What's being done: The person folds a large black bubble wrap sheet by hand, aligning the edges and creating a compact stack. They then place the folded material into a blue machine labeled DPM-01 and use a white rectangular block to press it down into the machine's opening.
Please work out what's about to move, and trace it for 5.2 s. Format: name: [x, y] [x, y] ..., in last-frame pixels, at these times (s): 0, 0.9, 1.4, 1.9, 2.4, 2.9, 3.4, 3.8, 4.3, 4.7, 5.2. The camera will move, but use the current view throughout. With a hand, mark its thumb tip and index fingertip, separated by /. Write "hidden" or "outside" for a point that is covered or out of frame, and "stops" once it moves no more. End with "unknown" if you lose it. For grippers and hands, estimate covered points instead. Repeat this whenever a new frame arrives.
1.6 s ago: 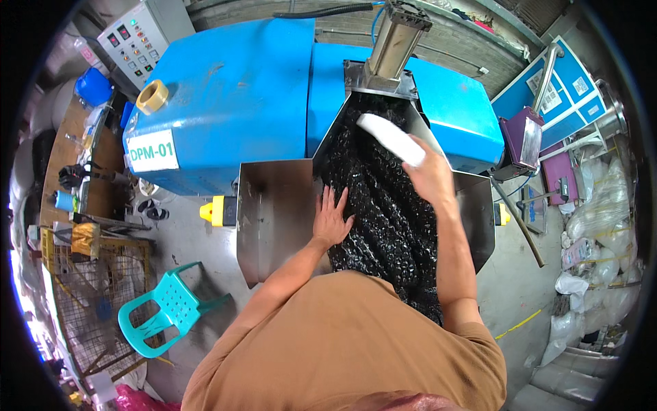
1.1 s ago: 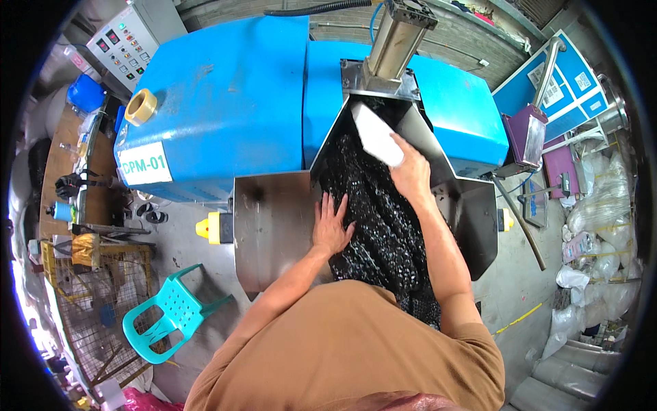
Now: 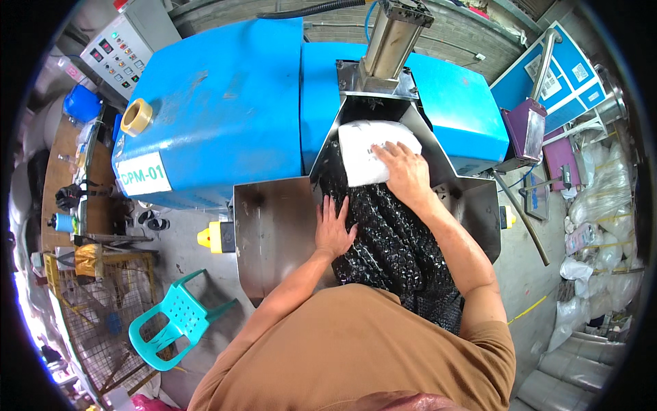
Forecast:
white foam block: [376, 151] [378, 146] [407, 198] [409, 223] [397, 214] [393, 197] [382, 183] [370, 158] [407, 166] [428, 180] [413, 192]
black bubble wrap sheet: [395, 241] [394, 235] [395, 253] [393, 265] [389, 269] [389, 260] [391, 252] [387, 245] [386, 235] [386, 242] [390, 248]
left hand: [355, 226]/[345, 197] [357, 226]/[346, 197] [356, 221]/[345, 192] [354, 219]/[343, 191] [353, 226]/[340, 200] [353, 225]/[340, 197] [356, 221]/[341, 194] [356, 218]/[343, 193] [363, 230]/[348, 204] [366, 233]/[348, 200] [374, 231]/[352, 194]
right hand: [393, 167]/[376, 147] [396, 157]/[381, 145] [447, 233]/[441, 205] [431, 254]/[432, 234] [419, 247]/[413, 226] [412, 228]/[410, 209] [398, 217]/[396, 196] [372, 188]/[371, 164] [420, 193]/[428, 175] [454, 207]/[469, 202] [439, 207]/[459, 186]

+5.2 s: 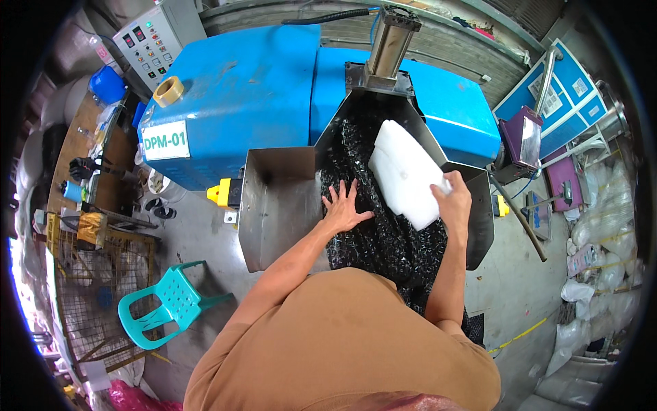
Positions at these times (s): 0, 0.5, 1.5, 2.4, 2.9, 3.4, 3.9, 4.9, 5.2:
white foam block: [408, 175] [410, 148] [373, 131] [389, 146] [356, 138] [380, 151] [423, 193] [270, 97] [270, 97]
black bubble wrap sheet: [386, 234] [387, 226] [388, 226] [384, 237] [378, 230] [383, 241] [369, 247] [397, 216] [403, 246]
left hand: [371, 216]/[353, 181] [373, 209]/[356, 175] [379, 192]/[366, 166] [366, 152]/[368, 138] [356, 207]/[344, 188] [361, 204]/[359, 184] [368, 174]/[362, 157] [342, 236]/[331, 208] [354, 240]/[341, 205]
right hand: [432, 190]/[450, 171] [424, 166]/[435, 141] [380, 133]/[376, 102] [395, 158]/[420, 131] [361, 140]/[389, 120] [396, 159]/[417, 136] [442, 211]/[459, 191] [293, 154]/[305, 134] [395, 224]/[407, 213]

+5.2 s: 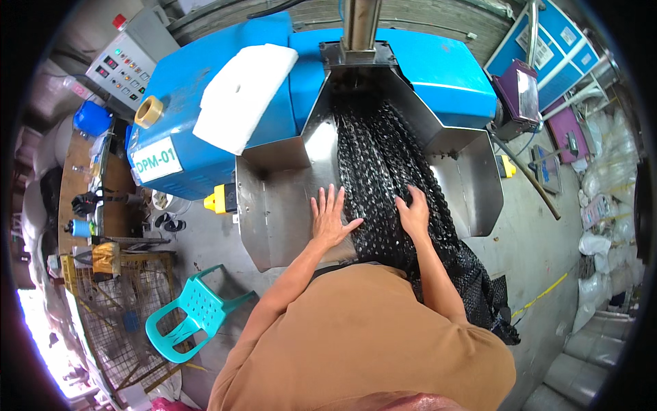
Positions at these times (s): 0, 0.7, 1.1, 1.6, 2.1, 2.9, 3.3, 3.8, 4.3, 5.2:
black bubble wrap sheet: [411, 221] [426, 251] [426, 276] [424, 277] [436, 299] [436, 323] [434, 322] [432, 296] stops
left hand: [361, 222]/[341, 189] [368, 208]/[350, 180] unknown
right hand: [399, 199]/[411, 186] [421, 265]/[443, 261] [377, 329]/[373, 331] [329, 339]/[325, 342] [356, 355]/[352, 354] [337, 368]/[334, 365] [333, 365]/[332, 364] [316, 354]/[311, 352] [282, 353]/[279, 349] [237, 356]/[239, 356]

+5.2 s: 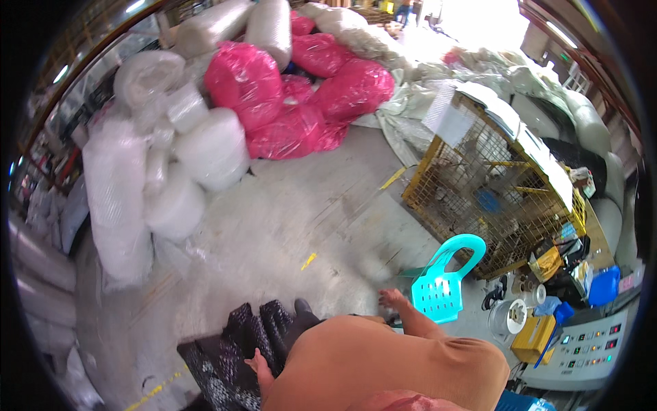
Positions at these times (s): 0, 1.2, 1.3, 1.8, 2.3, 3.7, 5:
left hand: [256, 349]/[244, 362] [280, 196]/[276, 202] [280, 197]/[275, 203] [307, 157]/[302, 165] [324, 122]/[321, 125] [417, 108]/[412, 109] [459, 126]/[454, 129]
right hand: [378, 298]/[375, 295] [368, 231]/[367, 237] [369, 230]/[368, 236] [381, 150]/[381, 155] [392, 150]/[391, 157] [448, 140]/[444, 147] [494, 173]/[491, 175]

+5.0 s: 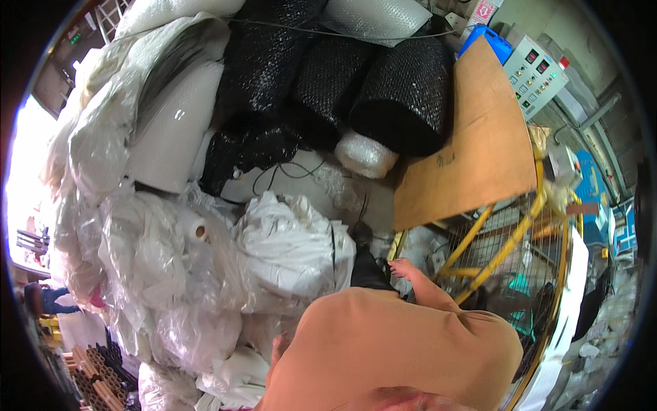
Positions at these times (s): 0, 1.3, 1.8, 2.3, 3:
black bubble wrap roll: [406, 92] [403, 70] [406, 71] [410, 59] [399, 54]
left hand: [284, 330]/[288, 334] [290, 169]/[290, 174] [262, 126]/[262, 132] [298, 103]/[295, 108] [352, 75]/[356, 95]
right hand: [387, 261]/[387, 265] [409, 109]/[403, 117] [402, 113]/[397, 114] [407, 91]/[409, 93] [447, 69]/[452, 76]

